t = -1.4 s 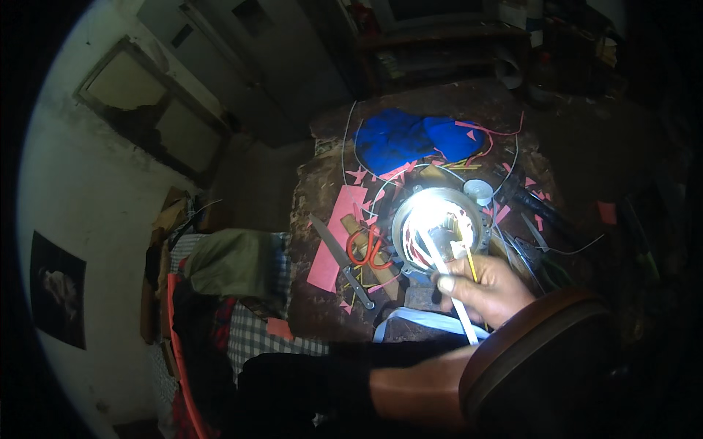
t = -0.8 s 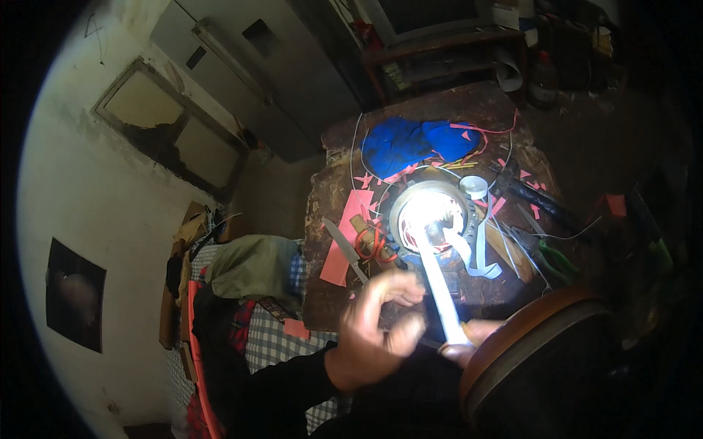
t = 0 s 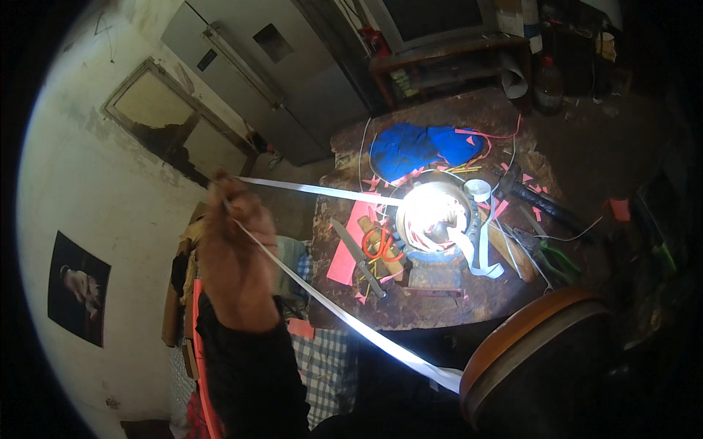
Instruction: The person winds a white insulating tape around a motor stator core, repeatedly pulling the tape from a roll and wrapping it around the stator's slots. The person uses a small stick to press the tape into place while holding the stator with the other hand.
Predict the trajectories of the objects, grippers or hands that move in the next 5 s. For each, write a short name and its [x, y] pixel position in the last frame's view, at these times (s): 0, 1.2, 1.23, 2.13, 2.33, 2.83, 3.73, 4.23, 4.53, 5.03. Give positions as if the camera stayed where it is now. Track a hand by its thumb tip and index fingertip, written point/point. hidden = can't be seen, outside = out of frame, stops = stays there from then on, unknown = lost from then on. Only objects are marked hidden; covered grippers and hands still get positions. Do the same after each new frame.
white insulating tape: [247, 230] [246, 245] [249, 247] [295, 269] [295, 269] [302, 270] [303, 271] [309, 277] stops
thin yellow stick: hidden hidden hidden [397, 314] [415, 293] [483, 278] [528, 246] [508, 224] [514, 213] [529, 219]
left hand: [210, 195]/[223, 171] [232, 231]/[235, 224] [237, 234]/[241, 227] [377, 317]/[384, 278] [393, 302]/[399, 286] [406, 284]/[417, 278] [410, 258]/[411, 250] [411, 299]/[411, 283] [418, 275]/[422, 256] [434, 268]/[437, 251]
right hand: [470, 407]/[473, 399] [583, 318]/[585, 319] [584, 315]/[586, 315] [395, 319]/[391, 303] [403, 300]/[403, 285] [442, 290]/[445, 278] [446, 240]/[437, 232] [425, 224]/[429, 221] [436, 222]/[440, 218] [444, 223]/[456, 221]

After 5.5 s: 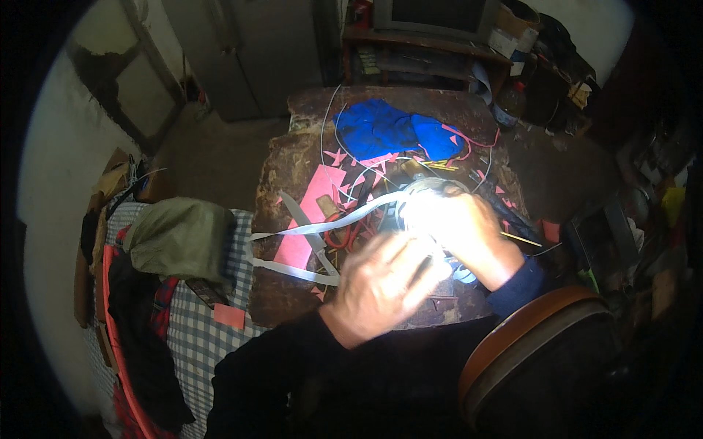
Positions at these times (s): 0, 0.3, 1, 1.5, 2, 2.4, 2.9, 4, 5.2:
white insulating tape: [269, 264] [359, 284] [362, 282] [360, 285] [353, 310] [447, 327] [334, 203] [314, 292] [348, 215]
thin yellow stick: [512, 236] [508, 234] [500, 135] [470, 126] [413, 157] [466, 221] [520, 229] [428, 161] [465, 171]
left hand: [431, 264]/[429, 244] [389, 188]/[389, 179] [469, 324]/[466, 323] [473, 344]/[474, 339] [476, 344]/[480, 338] [421, 255]/[427, 243] [237, 162]/[253, 162] [95, 322]/[85, 316] [339, 220]/[353, 239]
right hand: [428, 220]/[429, 212] [430, 212]/[432, 201] [436, 189]/[435, 181] [422, 182]/[417, 176] [426, 183]/[427, 179] [446, 245]/[444, 255] [464, 262]/[445, 267] [415, 197]/[413, 198] [446, 190]/[439, 190]

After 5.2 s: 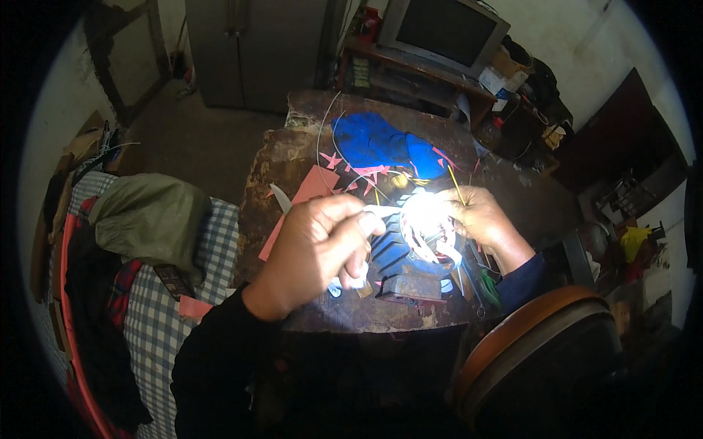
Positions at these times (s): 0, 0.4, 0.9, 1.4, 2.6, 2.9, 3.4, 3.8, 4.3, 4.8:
white insulating tape: [379, 212] [432, 287] [430, 324] [453, 325] [387, 280] [401, 237] [420, 236] [410, 251] stops
thin yellow stick: [458, 191] [467, 200] [480, 213] [497, 231] [403, 173] [399, 171] [421, 232] [439, 287] [439, 241] [437, 196]
left hand: [371, 215]/[379, 235] [466, 360]/[477, 342] [418, 271]/[414, 228] [449, 298]/[456, 285] [395, 209]/[405, 231] [402, 224]/[412, 246] [419, 251]/[422, 251] [416, 259]/[419, 250] [422, 268]/[424, 255] [427, 257]/[426, 250]
right hand: [440, 205]/[432, 204] [422, 228]/[425, 249] [440, 292]/[431, 299] [472, 256]/[469, 270] [405, 168]/[406, 171] [402, 164]/[402, 170] [447, 232]/[444, 229] [429, 271]/[426, 263] [417, 209]/[413, 197] [417, 205]/[419, 185]

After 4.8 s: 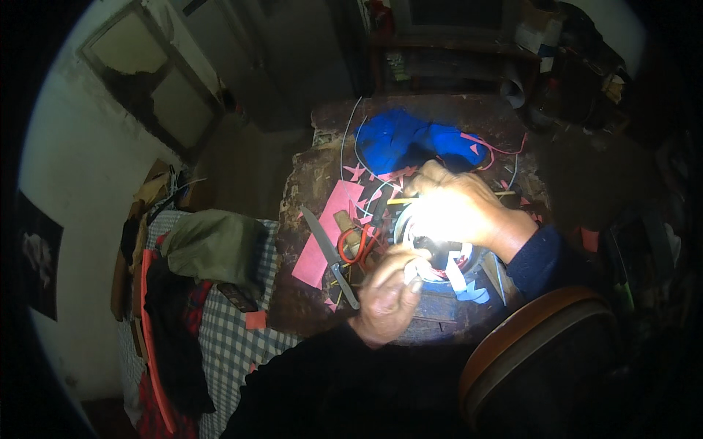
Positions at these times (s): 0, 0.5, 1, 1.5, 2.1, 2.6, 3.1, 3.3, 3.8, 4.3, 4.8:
white insulating tape: [411, 269] [438, 251] [465, 321] [469, 351] [457, 331] [248, 337] [163, 326] [167, 307] [183, 267] [189, 272] [198, 275]
thin yellow stick: [445, 198] [472, 339] [495, 321] [509, 336] [524, 353] hidden hidden hidden hidden hidden hidden
left hand: [419, 276]/[422, 267] [457, 330]/[457, 320] [448, 350]/[448, 327] [445, 298]/[469, 295] [463, 350]/[475, 343] [173, 288]/[194, 272] [103, 262]/[115, 221] [119, 256]/[129, 222] [163, 247]/[171, 228] [170, 246]/[176, 225] [171, 242]/[180, 222]
right hand: [420, 213]/[422, 189] [431, 266]/[419, 270] [462, 348]/[452, 348] [476, 411]/[462, 405] [490, 383]/[482, 357] [468, 418]/[458, 410] [510, 386]/[506, 384] [528, 373]/[526, 370] [566, 333]/[568, 324] [562, 356]/[561, 352] [547, 364]/[543, 360]

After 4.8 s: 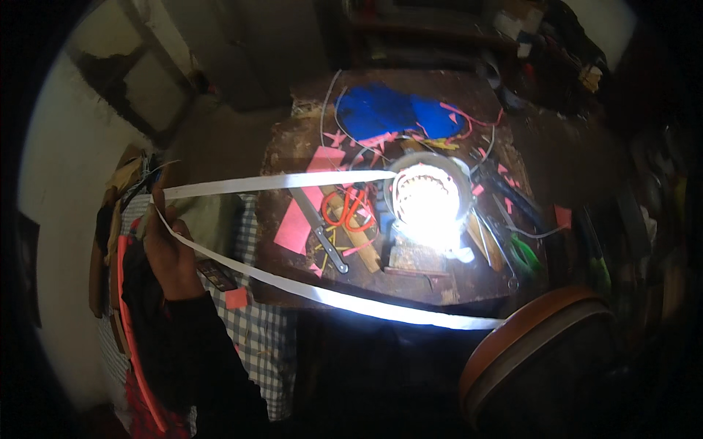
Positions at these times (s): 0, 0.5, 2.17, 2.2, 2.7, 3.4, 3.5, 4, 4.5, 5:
white insulating tape: [181, 238] [195, 232] [258, 267] [276, 273] [277, 274] [284, 272] [285, 271] [285, 260] [272, 246] [267, 249]
thin yellow stick: hidden hidden [545, 295] [538, 295] [549, 289] [567, 277] [566, 275] [554, 271] [501, 202] [507, 209]
left hand: [149, 213]/[158, 192] [161, 209]/[167, 192] [201, 215]/[199, 210] [202, 215]/[196, 209] [443, 297]/[451, 274] [437, 282]/[446, 273] [438, 284]/[447, 277] [422, 263]/[423, 254] [413, 306]/[408, 292] [418, 265]/[419, 248]
right hand: [536, 322]/[532, 319] [550, 298]/[548, 297] [518, 312]/[520, 307] [509, 313]/[511, 308] [462, 291]/[459, 275] [478, 292]/[482, 278] [477, 290]/[479, 276] [471, 262]/[450, 240] [418, 207]/[421, 204] [426, 208]/[423, 201]

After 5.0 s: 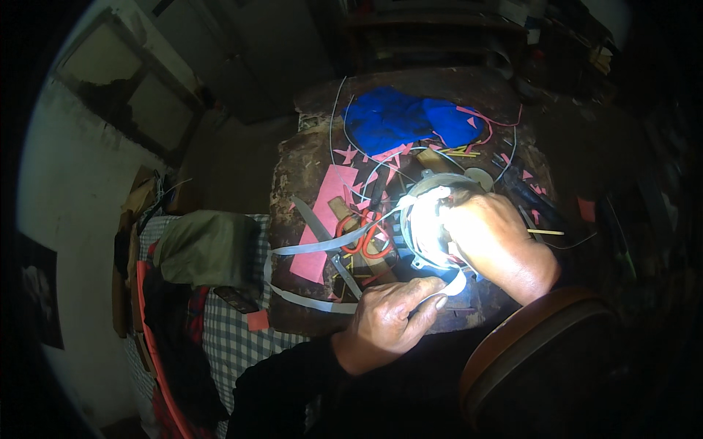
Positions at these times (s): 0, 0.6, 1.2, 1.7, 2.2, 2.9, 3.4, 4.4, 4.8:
thin yellow stick: [536, 232] [547, 234] [545, 244] [560, 232] [531, 240] [556, 233] [537, 233] [548, 161] [463, 108]
left hand: [440, 302]/[441, 284] [449, 290]/[450, 273] [446, 292]/[445, 275] [443, 285]/[445, 268] [444, 286]/[444, 268] [446, 284]/[443, 270] [446, 283]/[442, 269] [451, 279]/[445, 266] [452, 279]/[445, 267]
right hand: [449, 234]/[445, 226] [464, 227]/[461, 219] [457, 229]/[458, 224] [465, 232]/[467, 228] [439, 231]/[443, 229] [465, 221]/[465, 218] [450, 224]/[449, 219] [472, 198]/[465, 189] [425, 195]/[423, 189]

